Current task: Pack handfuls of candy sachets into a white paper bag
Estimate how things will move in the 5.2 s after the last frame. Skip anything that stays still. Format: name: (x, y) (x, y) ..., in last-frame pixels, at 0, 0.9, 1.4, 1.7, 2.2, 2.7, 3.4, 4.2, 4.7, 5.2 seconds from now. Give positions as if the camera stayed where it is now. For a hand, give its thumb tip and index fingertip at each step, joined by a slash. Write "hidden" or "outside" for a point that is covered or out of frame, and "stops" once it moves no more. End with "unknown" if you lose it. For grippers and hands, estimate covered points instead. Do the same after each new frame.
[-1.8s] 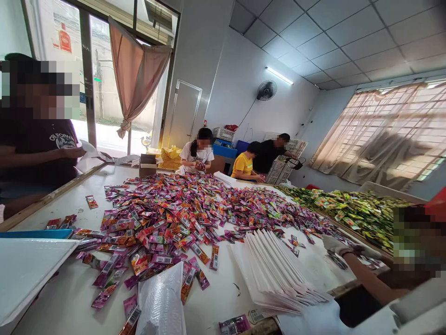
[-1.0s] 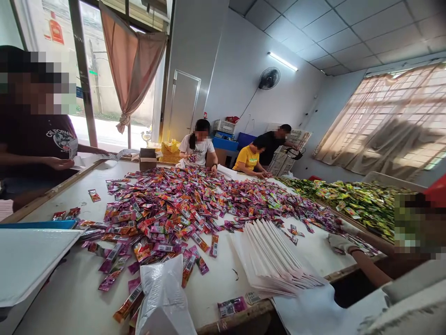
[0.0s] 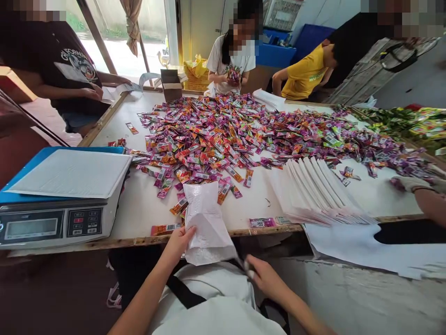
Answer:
filled white padded bag: (207, 223) (208, 209) (204, 209) (186, 162) (158, 89) (175, 89) stops
handful of purple and red candy sachets: hidden hidden hidden hidden hidden (245, 174) (247, 162) stops
left hand: (200, 226)/(200, 233) (196, 229)/(191, 241) unknown
right hand: (251, 276)/(246, 277) (229, 222)/(226, 231) (217, 211)/(213, 216) unknown

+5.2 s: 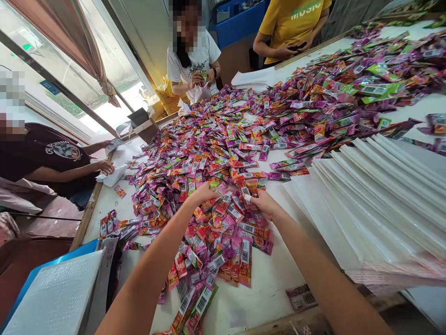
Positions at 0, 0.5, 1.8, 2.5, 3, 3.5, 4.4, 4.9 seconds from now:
handful of purple and red candy sachets: (249, 192) (255, 190) (267, 201) (246, 206) (272, 212) (299, 217) (293, 253) (253, 237)
handful of pink and green candy sachets: (213, 185) (195, 171) (223, 209) (223, 194) (208, 208) (186, 223) (168, 254) (213, 231)
left hand: (220, 198)/(212, 193) (205, 171)/(203, 175) (226, 214)/(228, 210) (235, 201)/(229, 197) (224, 218)/(216, 215) (204, 226)/(201, 224) (191, 252)/(185, 256) (210, 235)/(210, 235)
right hand: (240, 196)/(242, 194) (248, 193)/(250, 193) (267, 210)/(266, 207) (251, 216)/(246, 209) (261, 223)/(261, 217) (279, 224)/(277, 222) (273, 259)/(269, 262) (260, 243)/(258, 241)

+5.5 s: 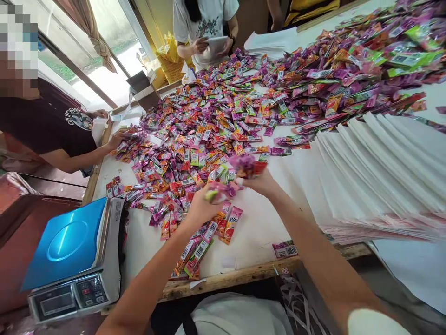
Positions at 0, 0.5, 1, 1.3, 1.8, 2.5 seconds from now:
handful of purple and red candy sachets: (247, 167) (223, 164) (226, 181) (224, 194) (279, 195) (237, 174)
handful of pink and green candy sachets: (220, 192) (199, 181) (185, 188) (196, 200) (190, 235) (200, 227)
left hand: (222, 201)/(219, 196) (206, 184)/(202, 181) (200, 191)/(197, 194) (215, 205)/(210, 196) (205, 243)/(202, 236) (208, 230)/(205, 227)
right hand: (236, 180)/(240, 177) (228, 169)/(225, 164) (214, 196)/(214, 190) (213, 208)/(214, 199) (260, 206)/(267, 203) (241, 184)/(239, 178)

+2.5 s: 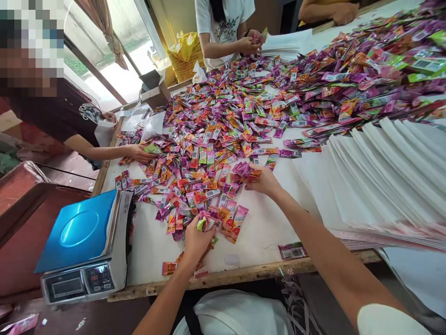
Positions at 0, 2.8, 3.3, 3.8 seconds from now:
handful of purple and red candy sachets: (245, 173) (325, 228) (341, 223) (269, 220)
flat white paper bag: hidden hidden (253, 181) (190, 199)
right hand: (248, 183)/(246, 177) (309, 231)/(300, 214) (319, 228)/(319, 215) (260, 233)/(263, 223)

